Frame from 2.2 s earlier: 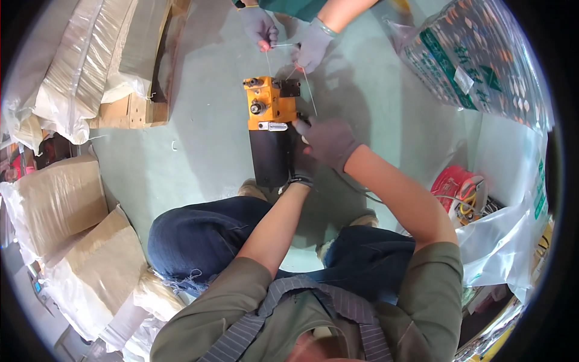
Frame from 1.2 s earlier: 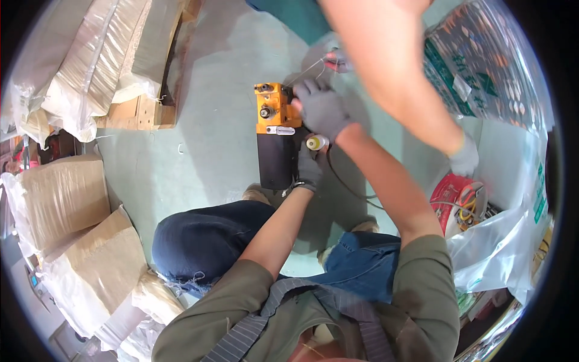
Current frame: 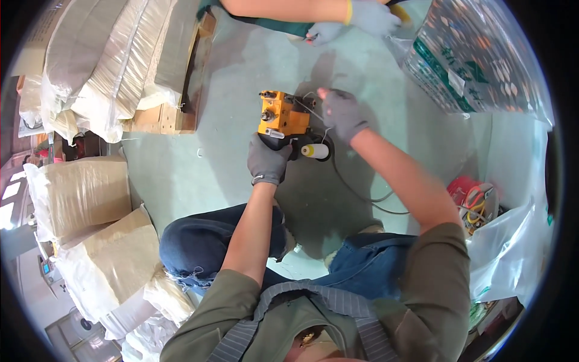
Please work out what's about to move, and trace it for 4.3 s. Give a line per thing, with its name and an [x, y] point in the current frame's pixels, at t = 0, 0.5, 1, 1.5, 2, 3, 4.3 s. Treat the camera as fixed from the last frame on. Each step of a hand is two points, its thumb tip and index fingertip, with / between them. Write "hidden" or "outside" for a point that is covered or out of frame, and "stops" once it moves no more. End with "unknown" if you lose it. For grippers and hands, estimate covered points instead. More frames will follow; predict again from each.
yellow and black portable bag sewing machine: [283, 125] [279, 124] [305, 113] [296, 110] [292, 109] [288, 113] [290, 113]
white sewing thread: [308, 109] [355, 119] [362, 93] [383, 139] [354, 143] [326, 98] [315, 92]
left hand: [289, 147]/[263, 137] [287, 142]/[263, 139] [312, 134]/[280, 122] [302, 130]/[271, 119] [301, 134]/[266, 118] [292, 140]/[262, 121] [294, 139]/[262, 121]
right hand: [319, 91]/[319, 97] [380, 132]/[385, 148] [380, 95]/[369, 104] [448, 152]/[456, 140] [330, 93]/[328, 86] [336, 93]/[336, 91] [327, 100]/[332, 98]

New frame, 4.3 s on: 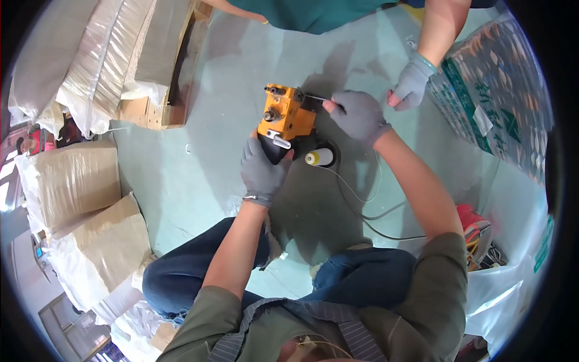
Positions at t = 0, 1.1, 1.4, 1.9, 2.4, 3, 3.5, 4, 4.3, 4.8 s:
yellow and black portable bag sewing machine: [288, 126] [256, 194] stops
white sewing thread: [319, 100] [454, 169] [471, 219] [409, 156] [366, 148] [331, 195] [323, 185] [248, 327] [241, 315] [306, 159]
left hand: [290, 152]/[255, 128] [393, 162]/[388, 124] [385, 152]/[389, 139] [328, 147]/[344, 150] [316, 160]/[315, 162] [287, 140]/[288, 141] [303, 155]/[310, 156] [263, 106]/[281, 108] [264, 118]/[282, 122] [289, 160]/[293, 152]
right hand: [332, 112]/[339, 108] [486, 159]/[457, 179] [510, 212]/[476, 229] [493, 173]/[474, 193] [446, 152]/[454, 147] [331, 164]/[331, 158] [327, 161]/[319, 149] outside [263, 333]/[259, 311] [317, 166]/[315, 160]

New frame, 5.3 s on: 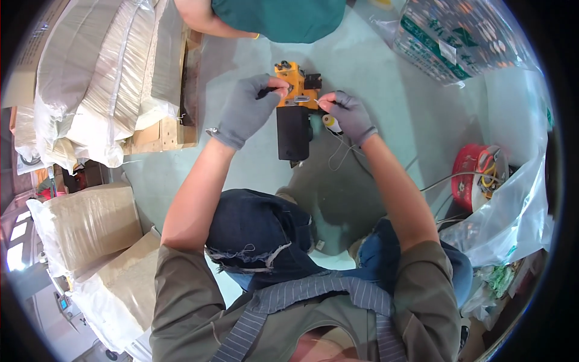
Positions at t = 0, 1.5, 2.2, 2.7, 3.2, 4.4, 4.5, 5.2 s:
white sewing thread: [314, 100] [306, 101] [304, 101] [338, 162] [294, 83] [304, 102] [307, 102] [322, 142]
left hand: [282, 91]/[284, 87] [289, 97]/[293, 93] [294, 100]/[295, 95] [307, 100]/[306, 96] [282, 75]/[288, 78] [299, 107]/[303, 92] [297, 108]/[303, 90] [301, 105]/[302, 99]
right hand: [323, 106]/[321, 105] [316, 100]/[310, 98] [312, 101]/[305, 99] [312, 101]/[303, 98] [303, 89]/[304, 85] [310, 100]/[312, 94] [311, 102]/[311, 90] [313, 97]/[313, 72]

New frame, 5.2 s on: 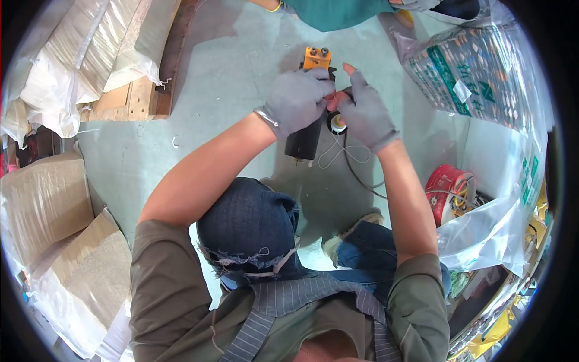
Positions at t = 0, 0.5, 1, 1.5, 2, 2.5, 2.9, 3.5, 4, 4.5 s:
white sewing thread: [340, 145] [339, 101] [328, 97] [330, 67] [324, 36] [329, 55] [343, 56] [333, 77] [328, 80] [322, 79]
left hand: [325, 99]/[328, 94] [324, 97]/[327, 95] [319, 95]/[322, 91] [330, 60]/[323, 52] [329, 45]/[328, 47] [322, 51]/[321, 54] [302, 47]/[302, 47] [324, 75]/[320, 74] [307, 66]/[306, 61] [304, 67]/[303, 60]
right hand: [343, 96]/[345, 69] [339, 86]/[336, 80] [325, 94]/[323, 90] [341, 52]/[340, 47] [333, 56]/[321, 52] [342, 61]/[337, 59] [355, 63]/[351, 60] [345, 78]/[338, 75] [339, 85]/[333, 86] [332, 82]/[327, 82]

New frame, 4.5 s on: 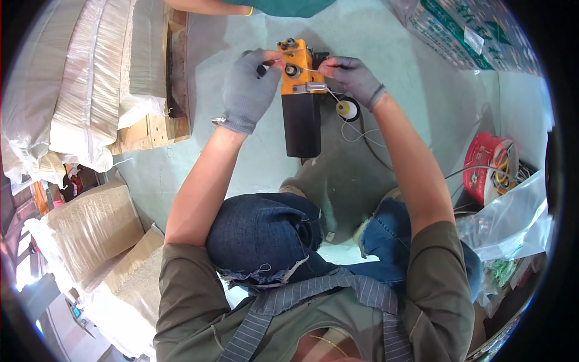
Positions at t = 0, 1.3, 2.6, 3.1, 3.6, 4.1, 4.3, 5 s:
yellow and black portable bag sewing machine: [302, 95] [302, 95] [302, 95] [321, 84] [296, 91] stops
white sewing thread: [309, 70] [332, 96] [276, 65] [289, 80] [276, 108] [292, 102] [289, 103] [296, 100]
left hand: [280, 65]/[278, 58] [293, 77]/[298, 68] [256, 66]/[252, 58] [268, 93]/[265, 92] [278, 117]/[282, 123] [282, 105]/[285, 111] [283, 105]/[287, 110] [284, 109]/[284, 105]
right hand: [325, 69]/[320, 70] [310, 69]/[307, 71] [316, 113]/[344, 97] [365, 111]/[358, 67] [284, 125]/[280, 114] [297, 105]/[299, 97] [295, 108]/[298, 103] [310, 89]/[314, 87]

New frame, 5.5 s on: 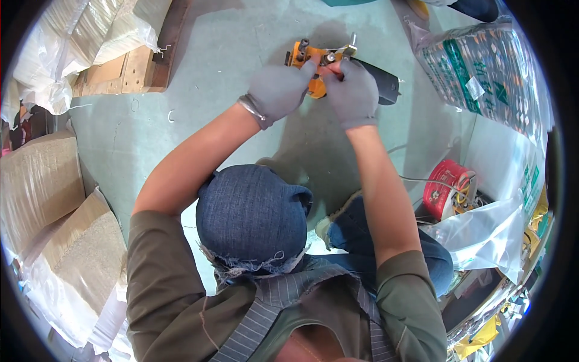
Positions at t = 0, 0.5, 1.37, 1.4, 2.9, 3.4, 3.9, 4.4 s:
white sewing thread: [319, 72] [315, 71] [315, 72] [315, 72] [311, 56] [306, 67] [305, 78] [313, 54]
left hand: [306, 81]/[314, 60] [298, 74]/[303, 67] [307, 74]/[300, 70] [306, 75]/[299, 71] [277, 66]/[280, 56] [299, 69]/[299, 60] [296, 75]/[293, 74] [281, 63]/[277, 61]
right hand: [325, 72]/[330, 70] [319, 73]/[327, 70] [323, 76]/[326, 71] [323, 77]/[326, 71] [318, 62]/[321, 58] [311, 74]/[313, 67] [314, 81]/[317, 76] [326, 61]/[328, 54]

